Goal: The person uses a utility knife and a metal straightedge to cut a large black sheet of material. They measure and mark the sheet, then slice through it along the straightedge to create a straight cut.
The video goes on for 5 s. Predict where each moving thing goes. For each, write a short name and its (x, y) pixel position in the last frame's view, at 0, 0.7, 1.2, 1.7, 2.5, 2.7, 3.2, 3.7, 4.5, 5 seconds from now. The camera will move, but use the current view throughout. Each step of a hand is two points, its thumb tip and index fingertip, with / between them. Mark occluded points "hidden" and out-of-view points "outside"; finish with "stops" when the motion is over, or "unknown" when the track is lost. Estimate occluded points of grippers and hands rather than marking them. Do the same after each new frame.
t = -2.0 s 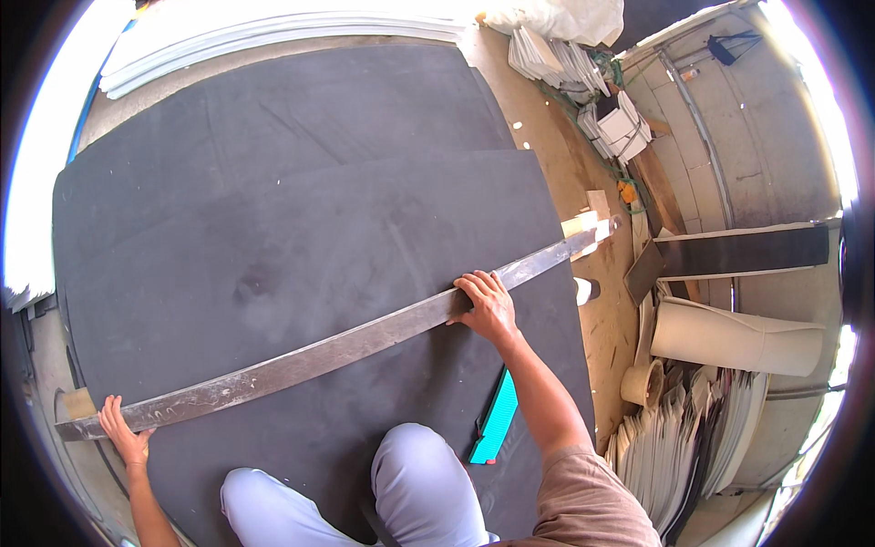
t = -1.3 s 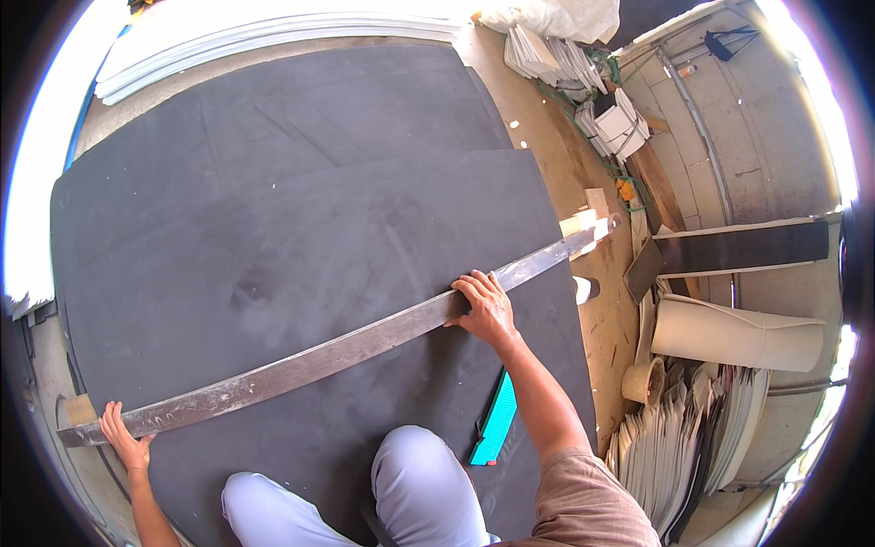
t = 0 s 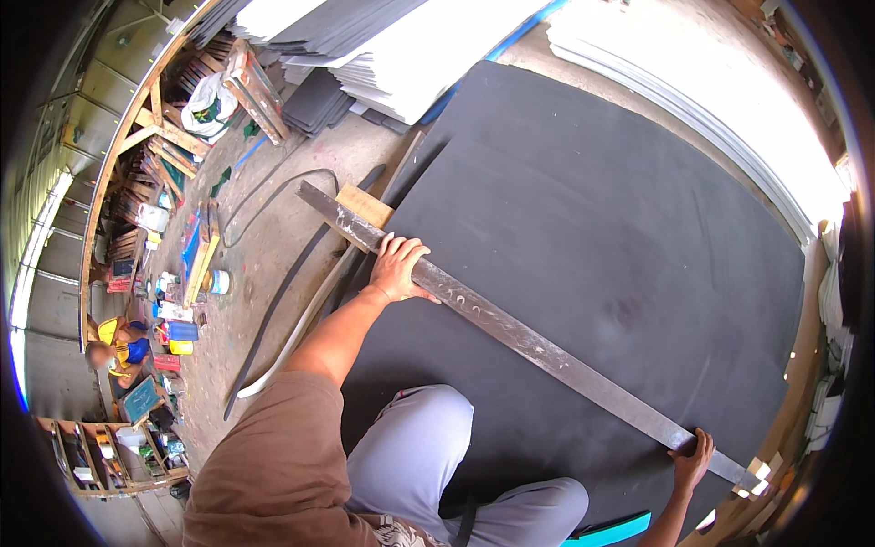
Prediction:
long metal straightedge: (574, 373) (567, 366) (571, 370) (597, 381) (602, 371) (587, 366) (573, 376) (607, 374) (603, 370) (579, 384)
turquoise foam template: (610, 531) (610, 531) (610, 531) (610, 531) (650, 500) (690, 398) (678, 233) (672, 228) stops
red utility knife: outside outside outside outside outside outside hidden hidden (595, 537) (692, 380)
left hand: (435, 302)/(425, 249) (438, 298)/(427, 249) (437, 297)/(429, 247) (568, 351)/(570, 304) (571, 340)/(569, 296) (573, 346)/(570, 301) (567, 362)/(566, 314) (569, 339)/(569, 298) (566, 336)/(567, 296) (547, 351)/(555, 308)
right hand: (671, 459)/(701, 432) (671, 461)/(699, 435) (667, 464)/(696, 438) (660, 446)/(694, 422) (633, 492)/(672, 480) (669, 392)/(690, 357) (655, 255)/(661, 221) (636, 448)/(657, 446) (578, 517)/(588, 519) (638, 371)/(655, 360)

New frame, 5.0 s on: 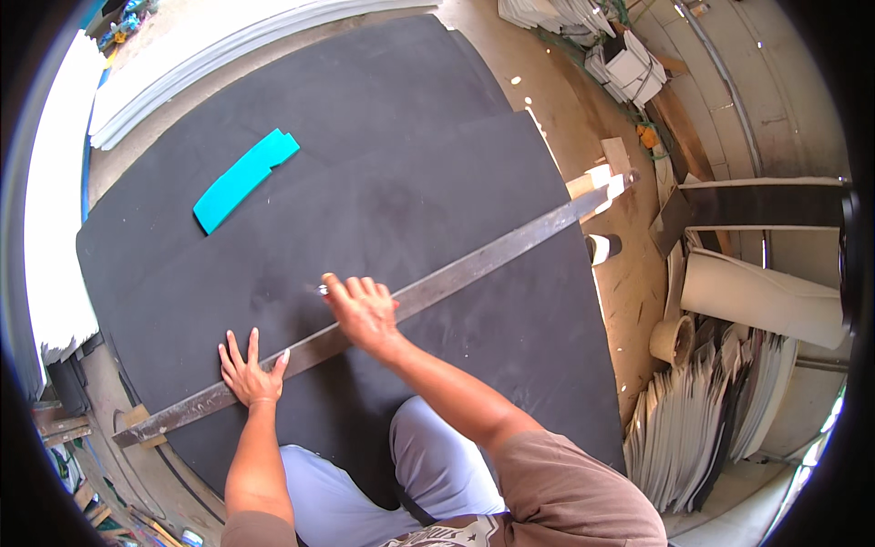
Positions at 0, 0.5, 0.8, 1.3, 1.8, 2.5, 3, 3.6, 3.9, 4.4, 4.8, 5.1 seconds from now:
long metal straightedge: (334, 339) (348, 350) (352, 351) (355, 337) (354, 340) (354, 341) (353, 346) (356, 346) (356, 356) (355, 345) (355, 345) (356, 356)
red utility knife: (332, 291) (302, 279) (361, 216) (487, 172) (482, 179) (487, 176) (534, 241) (539, 245) stops
left hand: (284, 355)/(252, 330) (297, 369)/(262, 342) (295, 371)/(260, 344) stops
right hand: (332, 299)/(333, 278) (326, 318)/(330, 308) (392, 263)/(398, 258) (486, 214)/(496, 216) (489, 215)/(500, 217) (495, 212)/(506, 212) (529, 232)/(541, 255) (547, 246)/(537, 259) stops

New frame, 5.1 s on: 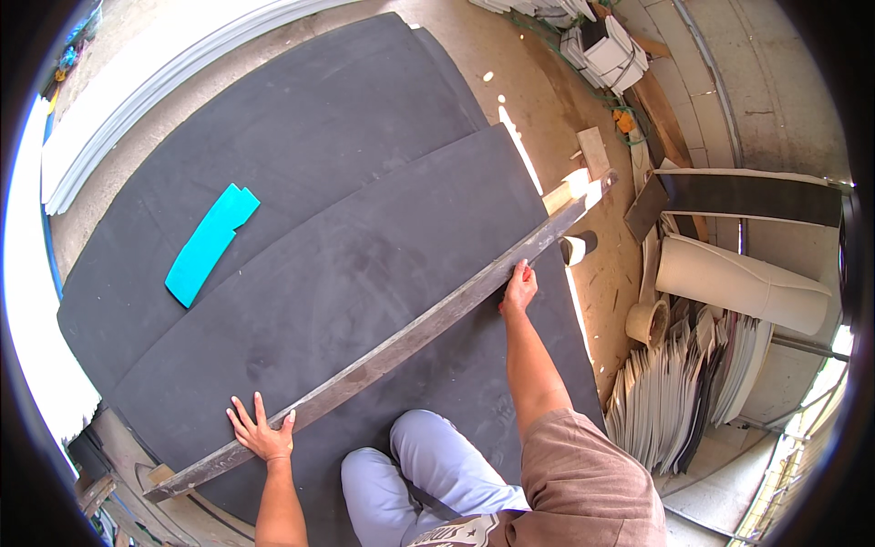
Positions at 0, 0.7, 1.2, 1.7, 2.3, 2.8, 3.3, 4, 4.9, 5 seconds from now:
long metal straightedge: (350, 382) (331, 395) (314, 400) (286, 410) (282, 421) (308, 409) (297, 421) (292, 418) (287, 421) (279, 426)
red utility knife: (524, 279) (532, 272) (367, 324) (311, 340) (316, 340) (303, 358) (320, 352) (319, 342) (319, 340) (323, 336)
right hand: (524, 258)/(515, 268) (518, 254)/(525, 256) (363, 327)/(360, 310) (309, 345)/(310, 331) (311, 343)/(312, 331) (309, 363)/(301, 349) (320, 354)/(316, 340) (312, 347)/(315, 331) (313, 344)/(316, 330) (316, 341)/(321, 327)

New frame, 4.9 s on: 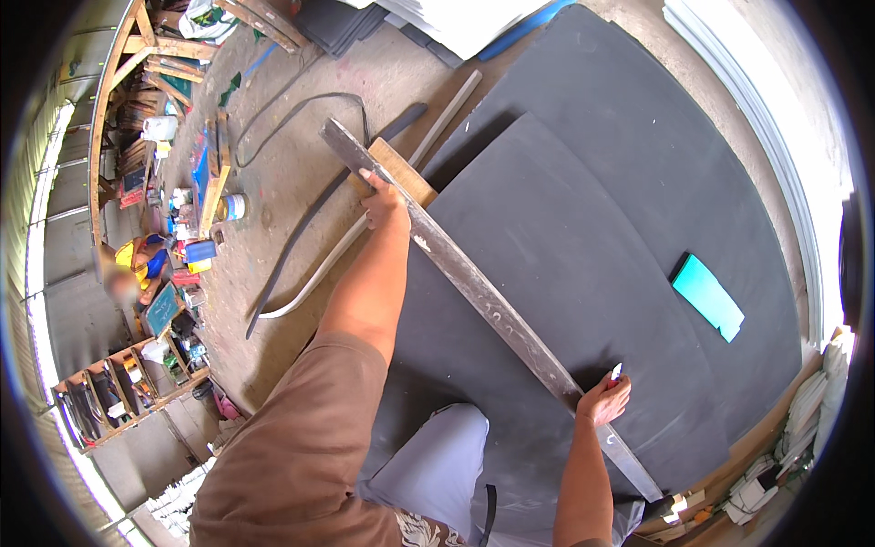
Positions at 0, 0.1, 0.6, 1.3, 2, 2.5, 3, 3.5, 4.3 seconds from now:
long metal straightedge: (550, 372) (547, 368) (530, 348) (449, 258) (508, 311) (517, 322) (515, 320) (529, 333) (519, 338)
red utility knife: (614, 379) (616, 381) (565, 316) (450, 234) (447, 237) (444, 233) (443, 235) (464, 258) (543, 349)
left hand: (365, 172)/(369, 200) (370, 170)/(364, 195) (380, 179)/(372, 200) (386, 180)/(374, 202) (383, 181)/(373, 201) stops
right hand: (610, 374)/(621, 375) (612, 375)/(623, 377) (559, 318)/(563, 307) (468, 268)/(453, 227) (447, 259)/(447, 224) (434, 255)/(442, 221) (437, 254)/(443, 220) (468, 282)/(465, 244) (546, 374)/(541, 333)

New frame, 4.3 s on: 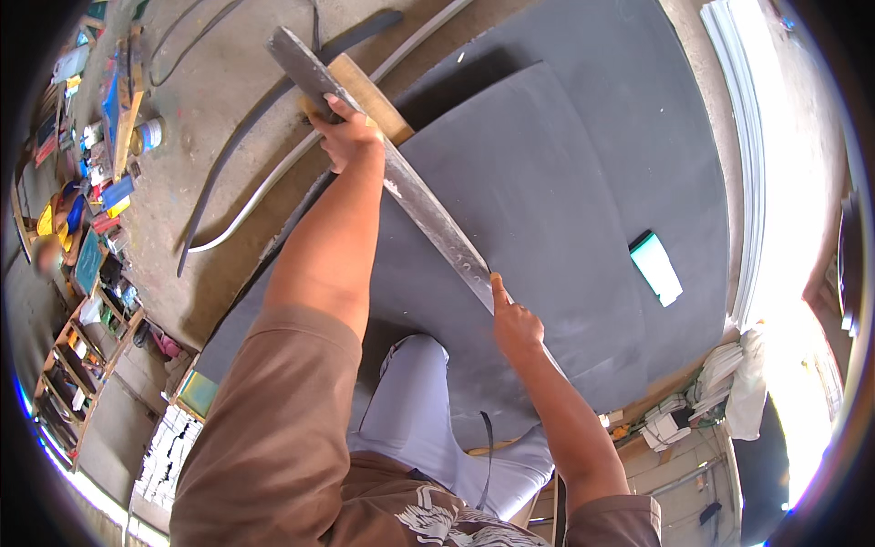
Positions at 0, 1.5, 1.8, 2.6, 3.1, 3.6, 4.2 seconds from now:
long metal straightedge: (481, 282) (476, 279) (473, 276) (502, 302) (507, 315) (520, 335) (521, 333)
red utility knife: (502, 290) (493, 274) (489, 270) (552, 357) (545, 347) stops
left hand: (330, 99)/(313, 117) (452, 202)/(412, 187) (450, 199)/(409, 184) (439, 189)/(397, 174) (471, 246)/(446, 228) (508, 295)/(484, 281) (507, 294)/(484, 282)
right hand: (504, 315)/(499, 273) (495, 298)/(492, 259) (498, 298)/(493, 258) (555, 377)/(552, 346) (548, 365)/(549, 338) stops

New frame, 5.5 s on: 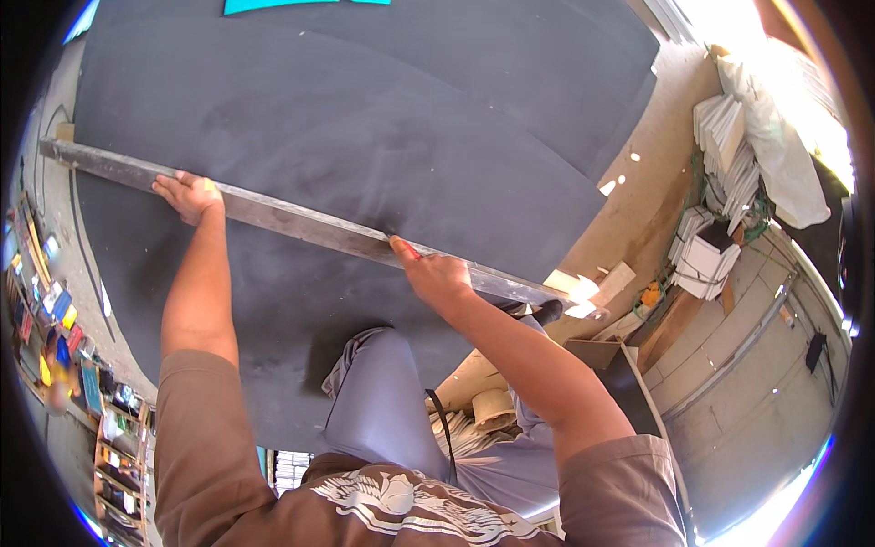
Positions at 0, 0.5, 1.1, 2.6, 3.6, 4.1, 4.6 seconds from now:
long metal straightedge: (280, 217) (282, 221) (232, 218) (290, 221) (227, 196) (218, 190) (193, 187)
red utility knife: (409, 249) (451, 264) (485, 282) (508, 229) (321, 112) (323, 113) (330, 112)
left hand: (177, 172)/(156, 179) (174, 172)/(154, 177) (159, 181)/(145, 177) (184, 157)/(164, 146) (244, 161)/(222, 146) (247, 161)/(224, 145) (163, 136)/(153, 124)
right hand: (422, 271)/(399, 236) (465, 286)/(442, 249) (500, 305)/(483, 270) (513, 243)/(520, 228) (327, 128)/(336, 113) (327, 125)/(340, 111) (334, 129)/(346, 112)

